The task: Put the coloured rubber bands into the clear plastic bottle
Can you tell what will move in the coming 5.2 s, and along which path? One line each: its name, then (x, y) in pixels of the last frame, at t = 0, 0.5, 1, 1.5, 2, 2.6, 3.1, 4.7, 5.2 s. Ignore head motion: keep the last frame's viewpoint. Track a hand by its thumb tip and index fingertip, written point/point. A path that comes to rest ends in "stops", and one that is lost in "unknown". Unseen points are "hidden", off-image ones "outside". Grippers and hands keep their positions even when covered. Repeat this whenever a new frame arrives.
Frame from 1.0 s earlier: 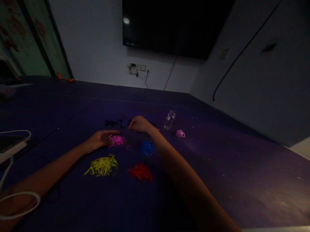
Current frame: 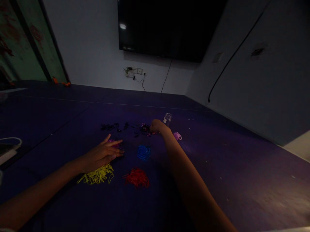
small bunch of pink rubber bands: (154, 133) (154, 133) (154, 133) (154, 133) (153, 132) (153, 132) hidden (154, 132) (114, 141)
left hand: (117, 158)/(126, 156) (98, 134)/(110, 142) (94, 129)/(108, 139) (94, 129)/(108, 140) (94, 128)/(108, 139) (94, 128)/(108, 140) (95, 129)/(108, 140) (95, 131)/(107, 143) (93, 127)/(106, 140)
right hand: (152, 133)/(151, 134) (149, 133)/(149, 133) (148, 126)/(147, 126) (148, 124)/(144, 124) (155, 128)/(154, 125) (154, 133)/(153, 129) (155, 132)/(152, 132) (155, 134)/(152, 131) (117, 140)/(114, 140)

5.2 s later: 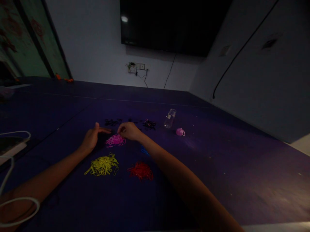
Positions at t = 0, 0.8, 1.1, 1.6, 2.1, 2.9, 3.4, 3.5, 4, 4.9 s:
right hand: (121, 135)/(117, 135) (151, 125)/(148, 124) (153, 124)/(152, 123) (152, 124)/(152, 124) (150, 125)/(150, 125) (150, 126)/(149, 126) (149, 127)/(148, 127) (149, 126)/(148, 127) (153, 124)/(151, 124) (151, 123)/(151, 124)

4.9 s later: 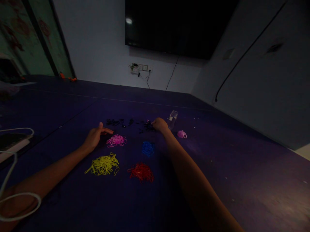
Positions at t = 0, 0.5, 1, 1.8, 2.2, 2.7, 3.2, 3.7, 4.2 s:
pink rubber band: (151, 123) (124, 134) hidden hidden hidden hidden hidden hidden hidden
left hand: (103, 122)/(113, 134) (103, 123)/(112, 135) (108, 126)/(116, 129) (108, 128)/(117, 132) stops
right hand: (153, 124)/(153, 125) (126, 134)/(125, 136) (134, 125)/(131, 125) (149, 124)/(146, 123) (150, 123)/(146, 121) (149, 125)/(147, 124) (152, 123)/(146, 121) (146, 122)/(146, 123) (143, 124)/(140, 123)

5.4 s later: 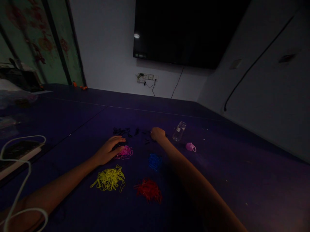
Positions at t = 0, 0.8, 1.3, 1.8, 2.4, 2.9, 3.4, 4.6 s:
left hand: (123, 147)/(127, 143) (119, 140)/(125, 142) (119, 140)/(125, 142) (119, 140)/(125, 142) (119, 139)/(125, 143) (120, 139)/(125, 143) (120, 139)/(125, 144) (115, 135)/(120, 138)
right hand: (152, 133)/(152, 133) (162, 135)/(158, 135) (162, 130)/(159, 131) (162, 130)/(158, 131) (162, 138)/(158, 139) (158, 133)/(154, 133) (154, 137)/(151, 140) (129, 149)/(122, 152)

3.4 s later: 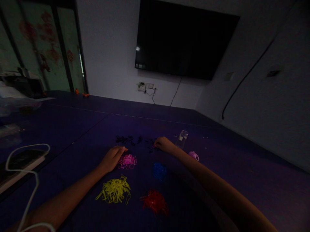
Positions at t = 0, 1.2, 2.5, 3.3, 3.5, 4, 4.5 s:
black rubber bands: (139, 141) (139, 141) (140, 140) (139, 145) (145, 142) (148, 145) (144, 140)
left hand: (125, 147)/(129, 152) (120, 144)/(124, 146) (127, 125)/(132, 128) (109, 136)/(105, 148) (111, 137)/(106, 148) (109, 135)/(106, 147) (109, 134)/(107, 145)
right hand: (157, 146)/(154, 148) (133, 158)/(126, 161) (153, 140)/(154, 137) (137, 144)/(135, 142) (128, 149)/(125, 143) (144, 150)/(143, 139) (137, 143)/(138, 137)

